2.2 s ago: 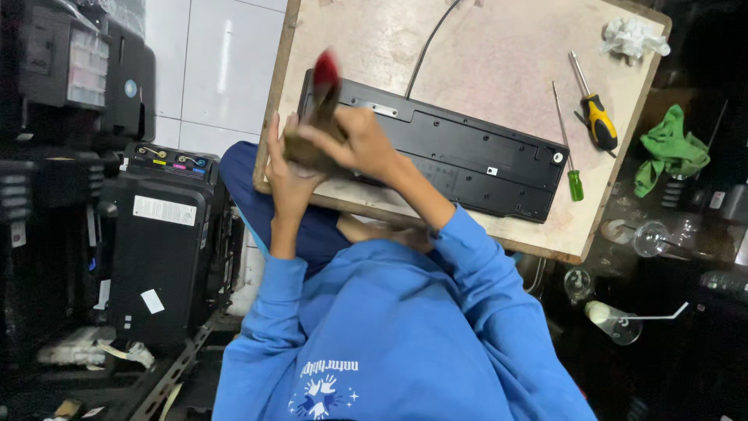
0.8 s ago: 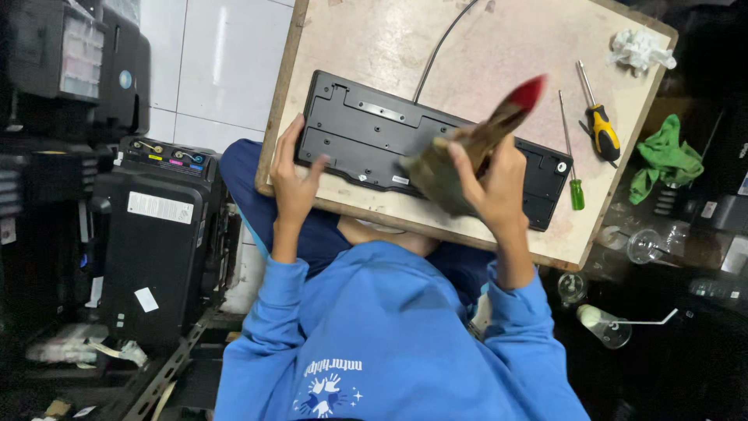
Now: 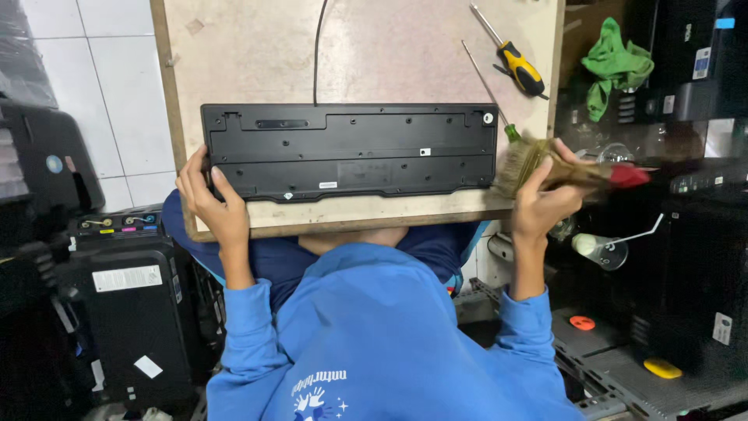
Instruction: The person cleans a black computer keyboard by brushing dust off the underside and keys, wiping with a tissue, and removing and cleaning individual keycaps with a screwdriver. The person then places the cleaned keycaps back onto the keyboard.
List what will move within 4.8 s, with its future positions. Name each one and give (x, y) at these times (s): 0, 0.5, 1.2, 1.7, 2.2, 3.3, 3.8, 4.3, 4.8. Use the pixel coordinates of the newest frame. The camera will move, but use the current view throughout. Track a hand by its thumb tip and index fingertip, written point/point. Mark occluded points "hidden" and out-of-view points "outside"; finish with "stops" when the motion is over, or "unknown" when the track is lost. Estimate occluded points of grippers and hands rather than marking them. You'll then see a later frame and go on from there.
black computer keyboard: (351, 151) (354, 152) (355, 151) (354, 150) (354, 149) (356, 149) (425, 121) (213, 98) (283, 176)
wide paintbrush with red-tipped handle: (555, 172) (555, 149) (554, 135) (551, 188) (548, 199) (531, 224) (548, 235) (531, 232) (523, 221)
left hand: (212, 168)/(204, 148) (214, 170)/(209, 149) (216, 169)/(211, 149) (216, 169)/(212, 147) (214, 169)/(210, 147) (369, 204)/(407, 109) (414, 167)/(405, 72) (162, 98)/(172, 74) (313, 206)/(302, 191)
right hand: (545, 152)/(582, 153) (554, 138)/(585, 129) (548, 115)/(569, 116) (546, 175)/(562, 175) (540, 179)/(556, 176) (536, 216)/(545, 213) (564, 228)/(567, 225) (544, 223)/(549, 223) (539, 212)/(543, 212)

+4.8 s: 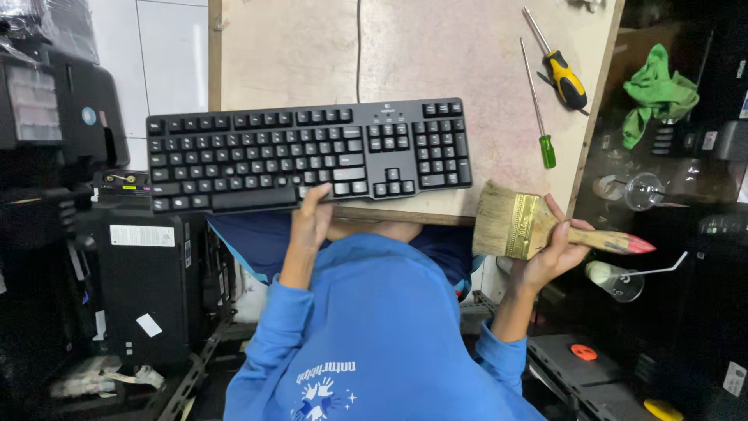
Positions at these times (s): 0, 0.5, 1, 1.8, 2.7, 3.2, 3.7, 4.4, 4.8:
black computer keyboard: (311, 156) (336, 163) (331, 158) (329, 159) (334, 160) (334, 157) (334, 159) (336, 158) (358, 154)
wide paintbrush with red-tipped handle: (549, 232) (551, 218) (506, 178) (421, 215) (450, 95) (484, 125) (505, 201) (537, 134) (372, 143)
left hand: (336, 189)/(327, 173) (359, 195)/(374, 204) (393, 201)/(359, 139) (379, 211)/(352, 128) (383, 208)/(352, 129) (378, 209)/(355, 129) (380, 210)/(357, 132) (240, 163)/(182, 148) (216, 158)/(199, 130)
right hand: (569, 225)/(572, 226) (567, 216)/(579, 212) (470, 165)/(506, 158) (399, 212)/(417, 198) (422, 95)/(456, 78) (458, 118)/(491, 108) (478, 187)/(511, 180) (503, 105)/(550, 118) (374, 154)/(373, 125)

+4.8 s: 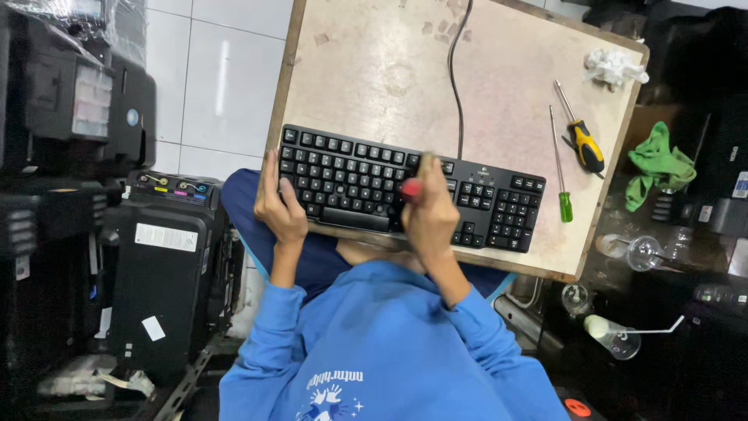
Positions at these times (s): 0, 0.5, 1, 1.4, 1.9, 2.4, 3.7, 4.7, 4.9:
wide paintbrush with red-tipped handle: (421, 181) (313, 180) (315, 163) (414, 165) (431, 211) (402, 175) (515, 115) (480, 108) (480, 108)
crumpled white tissue: (615, 68) (615, 68) (615, 68) (615, 68) (615, 68) (615, 68) (615, 68) (490, 156) (466, 178)
left hand: (284, 178)/(272, 151) (259, 196)/(258, 154) (284, 229)/(254, 158) (301, 186)/(279, 155) (304, 182)/(283, 155) (345, 225)/(277, 166) (338, 209)/(280, 161) (274, 189)/(277, 174) (287, 188)/(290, 162)
right hand: (419, 190)/(427, 166) (285, 195)/(296, 166) (293, 170)/(314, 146) (389, 166)/(418, 152) (419, 200)/(438, 188) (382, 181)/(391, 170) (501, 127)/(526, 101) (495, 161)/(486, 147) (469, 188)/(456, 178)

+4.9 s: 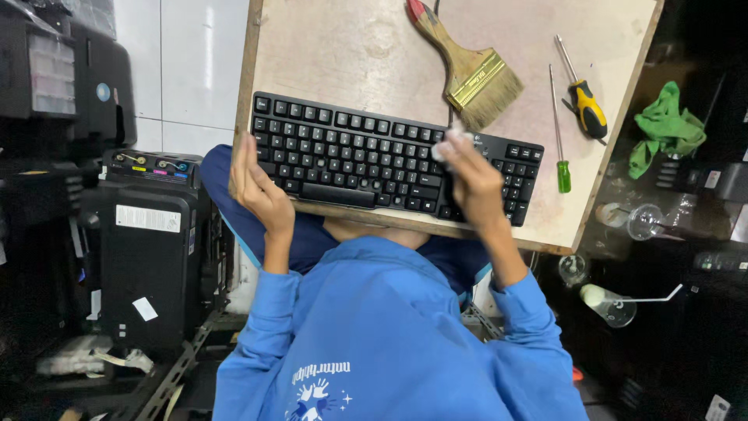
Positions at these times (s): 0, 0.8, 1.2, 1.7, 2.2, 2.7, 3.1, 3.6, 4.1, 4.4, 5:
crumpled white tissue: (449, 146) (484, 165) (486, 193) (448, 225) (542, 157) (536, 146) (522, 183) (533, 203) (435, 195) (422, 179) (416, 136)
left hand: (250, 164)/(252, 135) (266, 157)/(254, 138) (267, 158)/(255, 139) (278, 156)/(256, 140) (277, 158)/(258, 138) (279, 156)/(262, 137) (279, 157)/(261, 137) (275, 156)/(257, 137) (268, 157)/(250, 137) (251, 163)/(247, 136) (240, 166)/(242, 138)
right hand: (453, 157)/(439, 147) (475, 175)/(473, 167) (482, 202)/(473, 197) (450, 233)/(434, 234) (540, 167)/(537, 150) (533, 157)/(529, 143) (512, 193)/(517, 179) (531, 197)/(540, 186) (436, 208)/(426, 190) (424, 189)/(414, 172) (418, 149)/(410, 131)

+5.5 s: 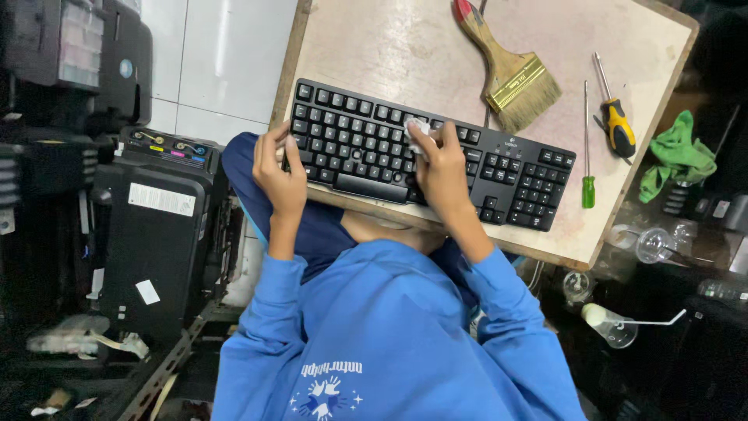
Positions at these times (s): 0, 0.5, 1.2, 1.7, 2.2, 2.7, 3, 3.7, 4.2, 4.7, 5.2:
black computer keyboard: (428, 157) (418, 155) (419, 136) stops
crumpled white tissue: (416, 131) (376, 137) (292, 150) (355, 55) (408, 51) stops
yellow and black screwdriver: (616, 120) (616, 120) (616, 120) (616, 120) (616, 120) (615, 106) (606, 108) (597, 108) stops
thin green-handled screwdriver: (588, 167) (588, 167) (588, 167) (588, 167) (588, 167) (588, 167) (588, 167) (588, 167) (588, 151) (590, 159) (385, 189)
left hand: (288, 136)/(290, 126) (280, 127)/(284, 129) (252, 119)/(270, 113) (262, 121)/(274, 114) (295, 116)/(291, 109) (295, 123)/(294, 110) (280, 116)/(293, 109) (289, 121)/(291, 107) (304, 126)/(293, 106) (305, 128)/(292, 121) (287, 129)/(276, 121)
right hand: (422, 147)/(410, 126) (384, 149)/(371, 130) (299, 157)/(292, 157) (355, 48)/(345, 37) (478, 91)/(477, 74) (614, 135)/(621, 125) (593, 115)/(623, 97) (588, 133)/(610, 122) (585, 155)/(601, 164) (596, 169)/(595, 172) (401, 204)/(393, 193)

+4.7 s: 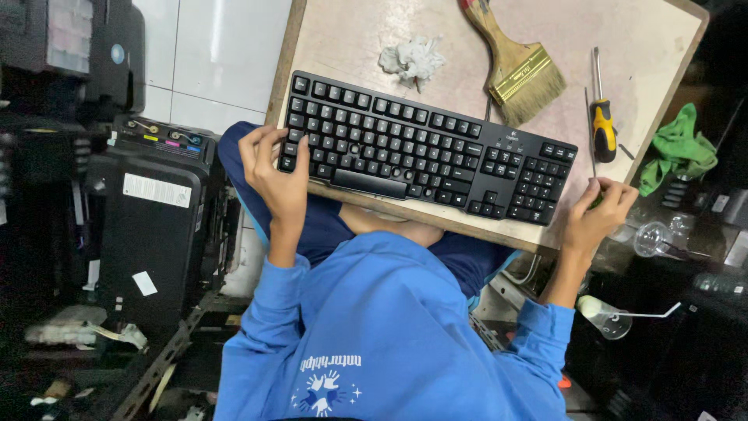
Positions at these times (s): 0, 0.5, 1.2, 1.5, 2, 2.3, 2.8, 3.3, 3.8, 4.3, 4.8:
yellow and black screwdriver: (602, 120) (602, 120) (602, 120) (600, 118) (476, 190) (333, 203) (338, 184) (355, 152) (344, 164) (339, 170) (343, 161)
thin green-handled screwdriver: (594, 171) (381, 205) (575, 132) stops
left hand: (302, 138)/(288, 132) (282, 136)/(271, 126) (288, 146)/(279, 130) (285, 145)/(274, 129) (285, 145)/(272, 126) (288, 143)/(275, 123) (293, 145)/(283, 125) (299, 144)/(288, 126) (294, 140)/(288, 132) (288, 139)/(283, 125) (289, 136)/(288, 123)
right hand: (599, 182)/(597, 184) (400, 218)/(392, 207) (573, 134)/(578, 130) (588, 131)/(609, 119) (465, 200)/(473, 191) (334, 224)/(345, 213) (345, 206)/(354, 183) (369, 166)/(365, 137) (357, 180)/(354, 163) (350, 186)/(342, 171) (345, 172)/(345, 161)

